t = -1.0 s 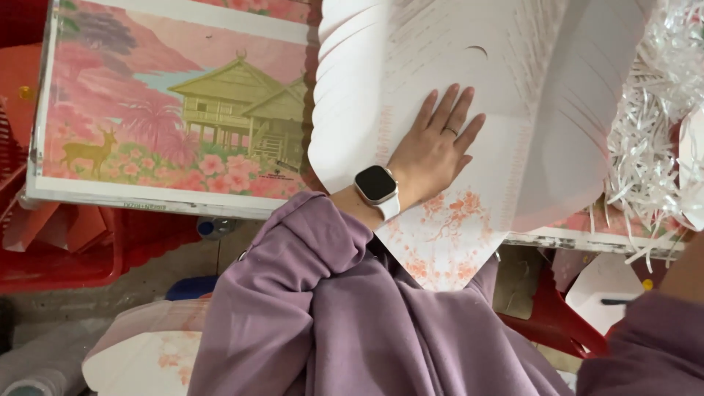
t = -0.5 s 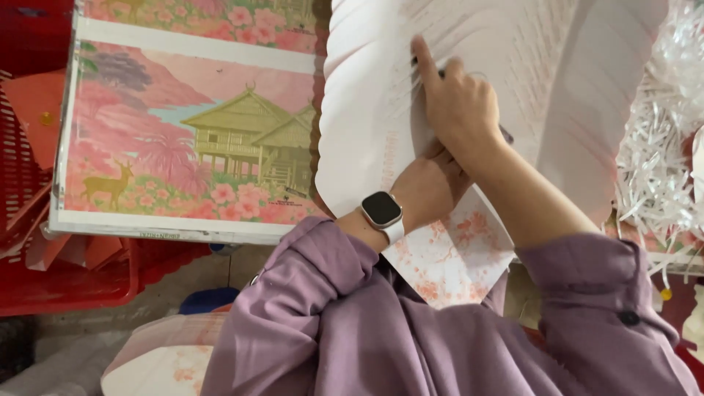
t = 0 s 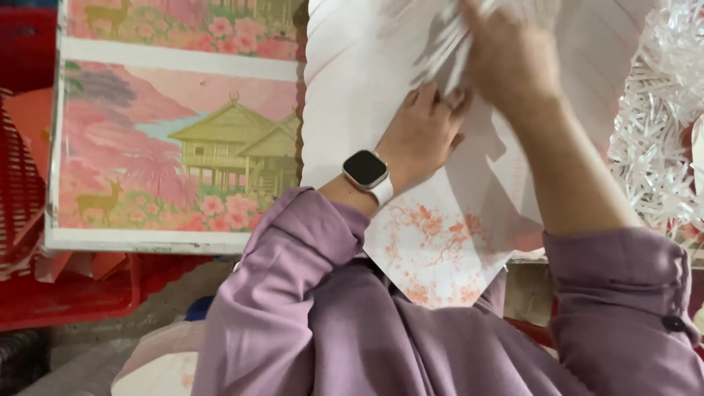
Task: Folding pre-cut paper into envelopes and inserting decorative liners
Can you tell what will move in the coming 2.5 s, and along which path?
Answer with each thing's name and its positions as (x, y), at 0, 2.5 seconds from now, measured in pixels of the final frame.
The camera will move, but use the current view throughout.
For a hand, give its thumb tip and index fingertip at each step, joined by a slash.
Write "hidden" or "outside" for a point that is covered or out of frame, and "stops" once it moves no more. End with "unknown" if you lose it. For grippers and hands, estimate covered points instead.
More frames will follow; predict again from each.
bunch of white backing strips: (445, 46) outside
left hand: (465, 141)/(466, 106) (471, 132)/(486, 82)
right hand: (460, 76)/(441, 2) (643, 218)/(680, 185)

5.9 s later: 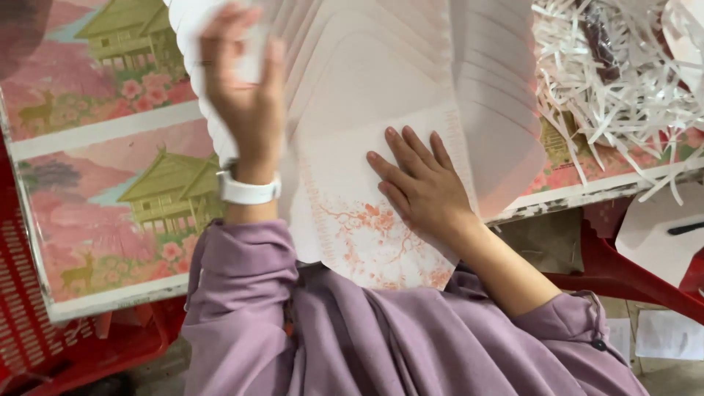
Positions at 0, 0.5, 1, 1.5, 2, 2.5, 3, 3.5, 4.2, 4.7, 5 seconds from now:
red envelope with floral lining: (385, 176) (390, 185) (386, 191) (381, 185) (383, 181) (376, 185) (378, 186) (370, 196) (381, 195) (384, 190) (387, 192)
left hand: (275, 37)/(259, 18) (307, 169)/(308, 144) (300, 157)/(305, 151) (289, 164)/(294, 158) (284, 166)/(289, 168) (287, 170)/(289, 159) (288, 168)/(296, 173) (261, 209)/(269, 190) (317, 198)/(304, 183) (316, 195)/(309, 168) (319, 198)/(294, 149)
right hand: (386, 182)/(371, 156) (471, 125)/(466, 118) (474, 127)/(457, 114) (464, 126)/(457, 128) (539, 154)/(542, 136) (459, 161)/(457, 134) (452, 159)/(446, 140) (452, 162)/(441, 145) (448, 160)/(446, 148) (443, 160)/(442, 137) (447, 161)/(449, 95)

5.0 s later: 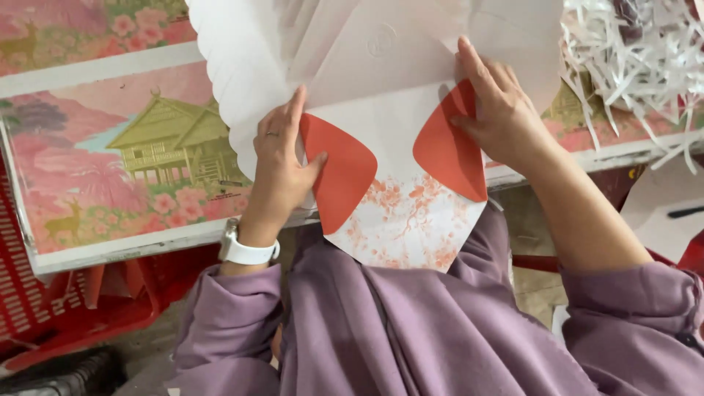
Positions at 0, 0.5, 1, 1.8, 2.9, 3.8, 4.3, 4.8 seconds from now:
red envelope with floral lining: (394, 148) (407, 158) (392, 167) hidden (109, 145) stops
red envelope with floral lining: hidden (384, 67) (384, 67) (384, 67) (390, 157) (387, 161) (400, 156) (402, 159)
left hand: (322, 154)/(300, 94) (333, 153)/(359, 120) (317, 211)/(296, 173) unknown
right hand: (456, 120)/(464, 45) (446, 142)/(425, 125) (418, 169)/(410, 139) (392, 248)/(385, 260) (482, 99)/(476, 100) (463, 124)/(457, 105) (459, 128)/(452, 116) (459, 127)/(461, 60)

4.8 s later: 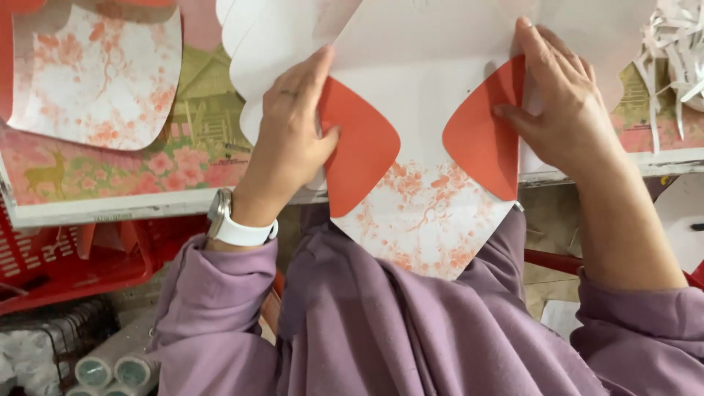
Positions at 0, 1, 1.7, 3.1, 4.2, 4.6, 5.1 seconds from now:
red envelope with floral lining: (424, 137) (436, 127) (101, 44) stops
red envelope with floral lining: hidden (409, 31) (420, 129) (419, 141) (422, 139) (421, 141) (418, 147)
left hand: (329, 122)/(330, 52) (329, 201)/(323, 158) (244, 104)/(250, 73) (315, 105)/(325, 96) (341, 145)/(326, 105) (329, 131)/(316, 96) (329, 127)/(326, 60)
right hand: (502, 110)/(525, 24) (478, 161)/(481, 144) (471, 246)/(448, 232) (548, 116)/(551, 86) (500, 111)/(494, 97) (495, 107)/(500, 89) (493, 110)/(507, 41)

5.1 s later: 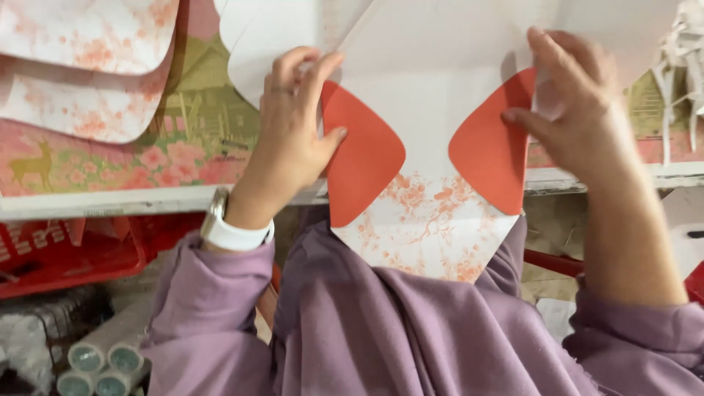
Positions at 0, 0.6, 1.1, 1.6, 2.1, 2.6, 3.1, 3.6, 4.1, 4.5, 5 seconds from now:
red envelope with floral lining: (427, 148) (404, 158) (409, 157) (435, 143) (133, 20) (101, 22) stops
red envelope with floral lining: hidden (441, 18) (441, 18) (441, 18) (441, 18) (438, 122) (422, 136) (416, 136) (421, 137) (420, 144) (427, 134)
left hand: (339, 129)/(340, 61) (398, 131)/(435, 96) (385, 145)/(426, 98) (329, 197)/(315, 149) outside (313, 125)/(322, 65) (306, 108)/(324, 56) (319, 98)/(321, 99) (323, 98)/(323, 99) (302, 114)/(302, 98) (353, 143)/(334, 94)
right hand: (511, 118)/(531, 46) (488, 127)/(467, 99) (475, 140)/(462, 104) (462, 171)/(482, 122) (494, 220)/(458, 196) (473, 237)/(449, 221) (555, 83)/(551, 56) (543, 68)/(543, 61) (546, 109)/(551, 73) (515, 110)/(514, 82) (520, 109)/(516, 88)

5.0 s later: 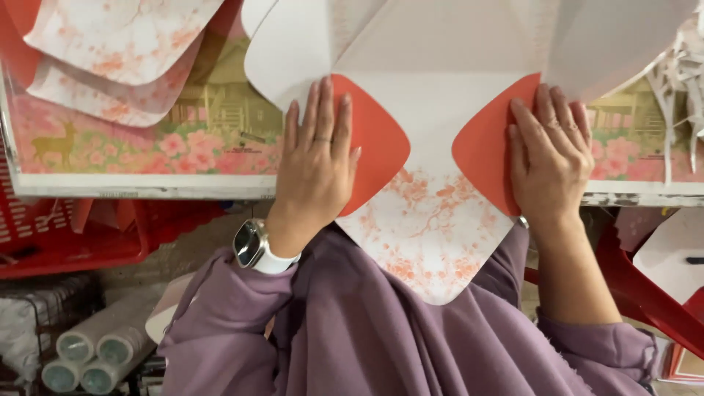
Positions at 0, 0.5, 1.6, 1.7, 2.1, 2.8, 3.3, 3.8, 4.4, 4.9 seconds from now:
red envelope with floral lining: (431, 143) (429, 149) (432, 151) (431, 152) (433, 146) outside outside outside hidden hidden
red envelope with floral lining: hidden hidden (441, 33) (441, 33) (441, 33) (425, 117) (429, 143) (429, 146) (425, 150) (423, 149)
left hand: (360, 147)/(346, 99) (349, 128)/(344, 105) (376, 130)/(420, 100) (387, 139)/(423, 114) (341, 199)/(332, 159) (231, 69)/(244, 59) (320, 105)/(331, 76) (331, 99)/(333, 99) (308, 102)/(304, 90) (352, 143)/(339, 99)
right hand: (519, 124)/(516, 105) (507, 125)/(521, 114) (480, 155)/(466, 129) (440, 191)/(436, 161) (477, 179)/(495, 155) (472, 256)/(451, 239) (541, 98)/(544, 78) (553, 111)/(550, 98) (516, 127)/(515, 98) (510, 123)/(504, 114)

